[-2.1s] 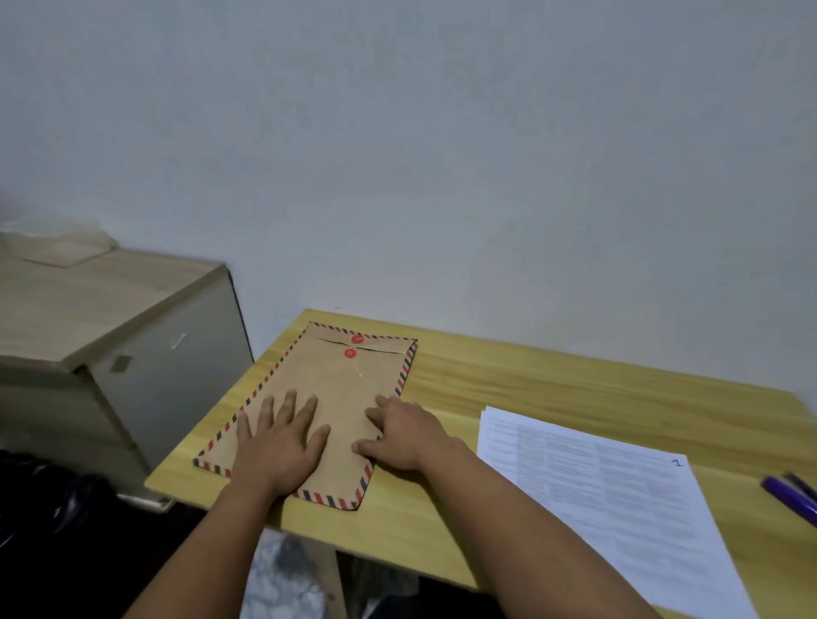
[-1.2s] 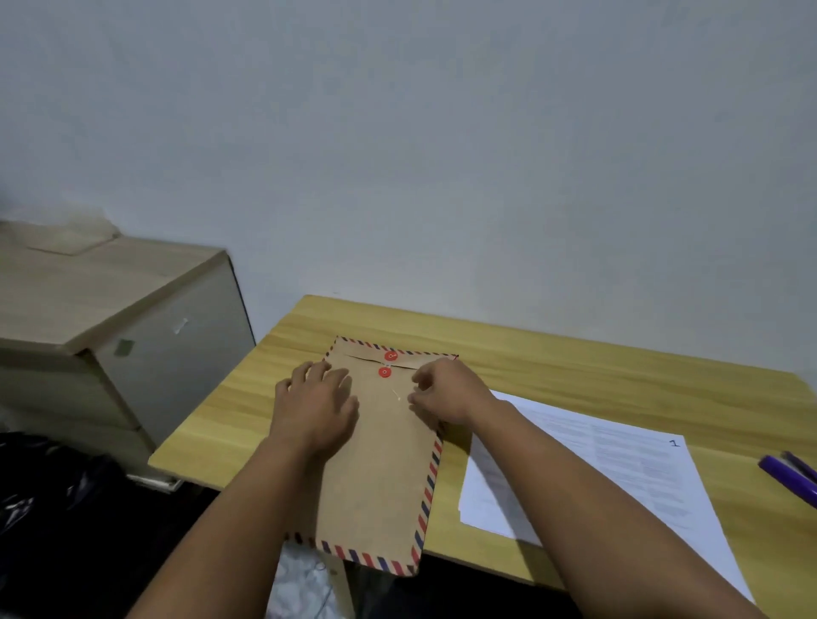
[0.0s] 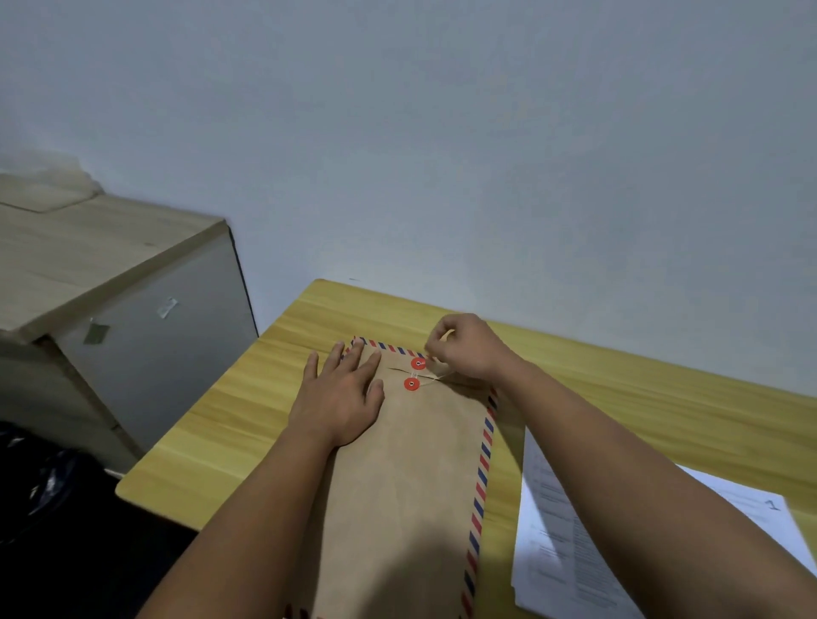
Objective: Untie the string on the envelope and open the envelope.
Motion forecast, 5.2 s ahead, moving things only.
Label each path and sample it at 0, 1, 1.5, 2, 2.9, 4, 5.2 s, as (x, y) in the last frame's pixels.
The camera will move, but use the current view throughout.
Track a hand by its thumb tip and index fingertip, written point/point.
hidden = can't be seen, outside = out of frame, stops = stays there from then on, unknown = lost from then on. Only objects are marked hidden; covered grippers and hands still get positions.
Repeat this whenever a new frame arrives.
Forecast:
brown string-tie envelope with striped border: (396, 470) (397, 472) (398, 472) (398, 471) (396, 470) (398, 463) (413, 445)
left hand: (378, 377)/(377, 347) (379, 377)/(378, 348) (378, 377)/(377, 348) (378, 377)/(377, 349) (374, 377)/(376, 349) (371, 381)/(384, 338) (559, 469)/(534, 410)
right hand: (429, 344)/(433, 349) (423, 344)/(428, 348) (422, 356)/(427, 355) (413, 354)/(413, 363) (455, 341)/(449, 349) (432, 337)/(448, 301) (573, 449)/(553, 451)

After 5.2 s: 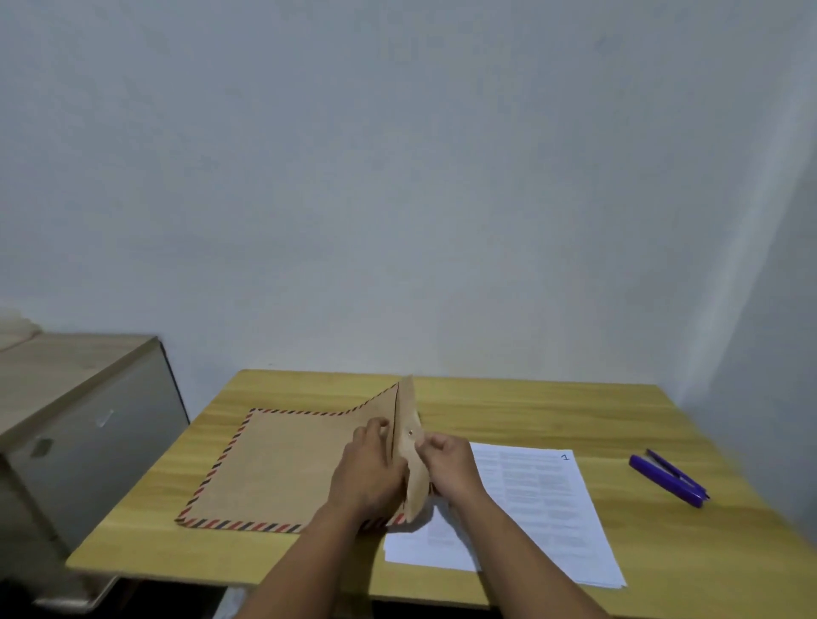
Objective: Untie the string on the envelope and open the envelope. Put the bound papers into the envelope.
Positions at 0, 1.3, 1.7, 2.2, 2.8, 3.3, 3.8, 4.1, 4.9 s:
brown string-tie envelope with striped border: (304, 465) (255, 455) (257, 455) (257, 456) (252, 459) (261, 459) (269, 463) (298, 451) (310, 449)
stack of white printed papers: (508, 508) (488, 504) (496, 506) (493, 507) (521, 448) (469, 423) (425, 416) (408, 426) (400, 440)
left hand: (403, 456)/(388, 423) (352, 439)/(350, 444) (350, 439)/(352, 446) (350, 441)/(348, 445) (349, 460)/(346, 454) (359, 461)/(355, 457) (365, 461)/(365, 450) (379, 452)/(379, 445) (382, 442)/(382, 442)
right hand: (418, 444)/(404, 448) (523, 480)/(573, 452) (528, 498)/(604, 486) (533, 503)/(613, 471) (616, 434)/(603, 389) (555, 400)/(546, 360) (505, 397)/(495, 358) (444, 398)/(451, 358) (422, 452)/(412, 449)

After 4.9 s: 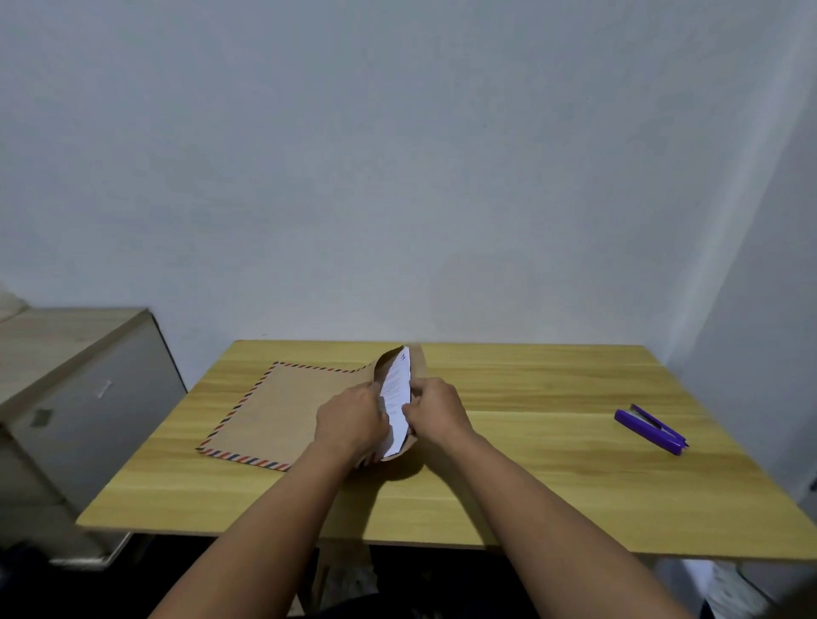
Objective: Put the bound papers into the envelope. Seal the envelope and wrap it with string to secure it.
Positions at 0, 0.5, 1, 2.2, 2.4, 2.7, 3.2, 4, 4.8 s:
brown string-tie envelope with striped border: (306, 411) (306, 416) (317, 413) (383, 423) (388, 424) (413, 455) (409, 462) stops
left hand: (377, 403)/(377, 403) (385, 403)/(388, 399) (378, 407)/(378, 396) (372, 396)/(368, 370) (381, 397)/(370, 371) (400, 428)/(375, 400) (389, 400)/(385, 372) stops
right hand: (416, 411)/(406, 410) (411, 421)/(395, 429) (428, 400)/(441, 378) (427, 346)/(416, 338) (427, 355)/(419, 355) (430, 372)/(426, 376) (428, 377)/(423, 375) (418, 384)/(423, 380) (428, 380)/(424, 380)

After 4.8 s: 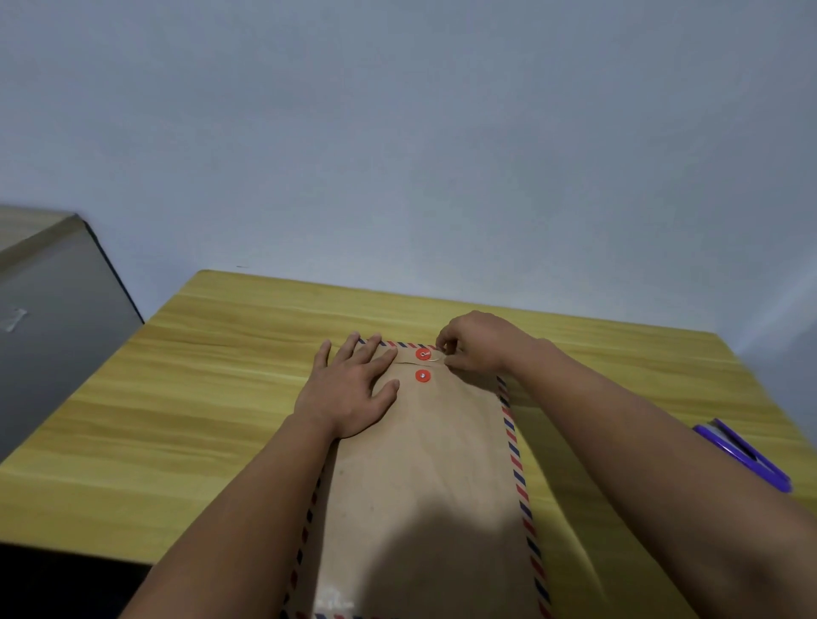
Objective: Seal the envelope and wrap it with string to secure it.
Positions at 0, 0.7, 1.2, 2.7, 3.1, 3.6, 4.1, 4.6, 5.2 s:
right hand: (451, 355)/(444, 354) (435, 358)/(442, 356) (458, 360)/(460, 358) (440, 384)/(444, 392) (424, 380)/(430, 383) (422, 342)/(421, 350) (456, 357)/(455, 365) (419, 367)/(416, 374) (475, 387)/(466, 395)

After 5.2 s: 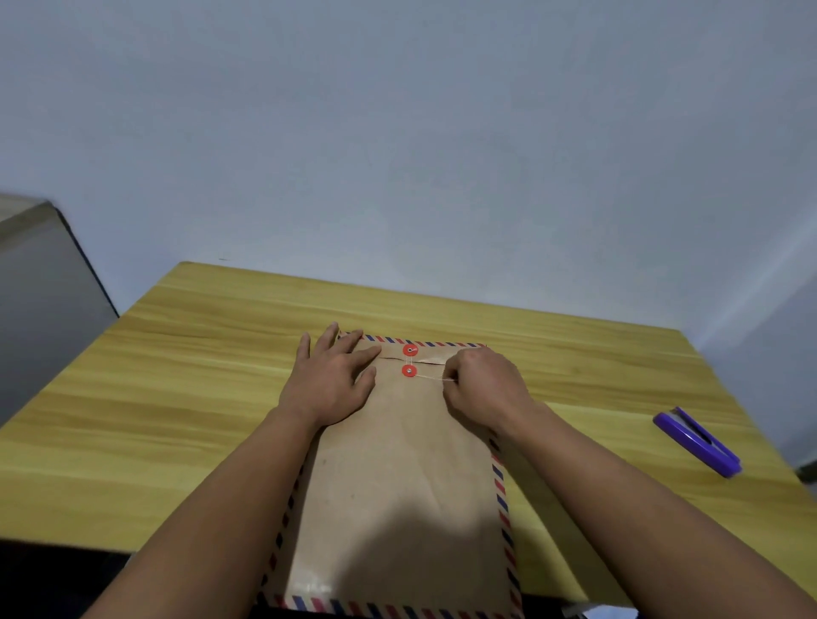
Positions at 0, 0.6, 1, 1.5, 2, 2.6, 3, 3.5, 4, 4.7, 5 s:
right hand: (457, 379)/(448, 387) (424, 329)/(423, 331) (389, 347)/(392, 344) (438, 377)/(439, 389) (406, 330)/(410, 337) (424, 347)/(431, 354) (403, 358)/(406, 367) (436, 382)/(434, 390) (414, 387)/(415, 391) (409, 393)/(415, 397) (442, 376)/(447, 386)

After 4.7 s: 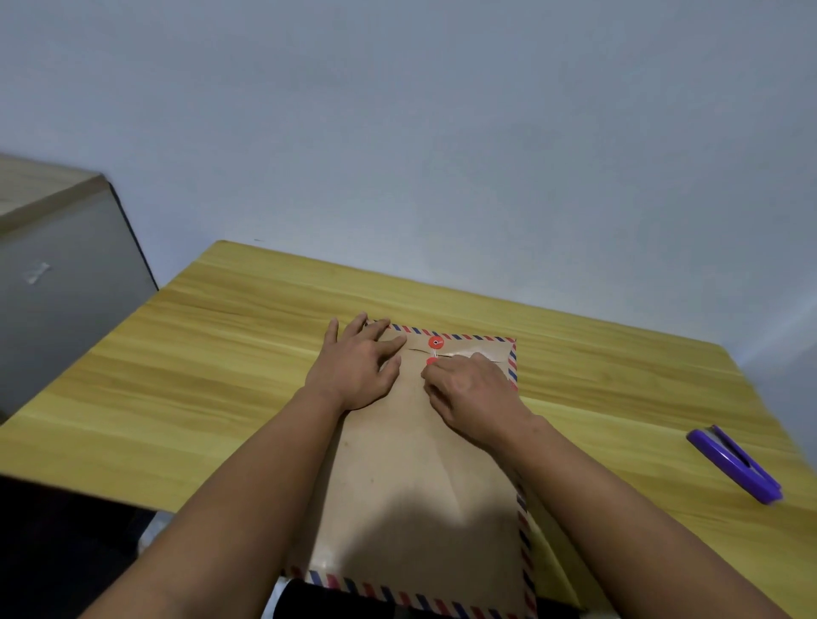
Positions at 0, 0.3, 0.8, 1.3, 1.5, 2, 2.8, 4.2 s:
brown string-tie envelope with striped border: (420, 443) (419, 444) (421, 444) (423, 445) (424, 446) (419, 442) (558, 339) (481, 392)
left hand: (396, 357)/(403, 336) (396, 357)/(404, 336) (396, 356)/(405, 335) (396, 356)/(409, 337) (397, 356)/(410, 337) (397, 355)/(408, 333) (538, 324)/(551, 251) (454, 365)/(439, 334)
right hand: (433, 385)/(439, 390) (467, 371)/(471, 381) (449, 341)/(456, 350) (443, 333)/(446, 344) (436, 333)/(442, 341) (481, 346)/(496, 355) (692, 85)/(672, 147) (503, 374)/(522, 353)

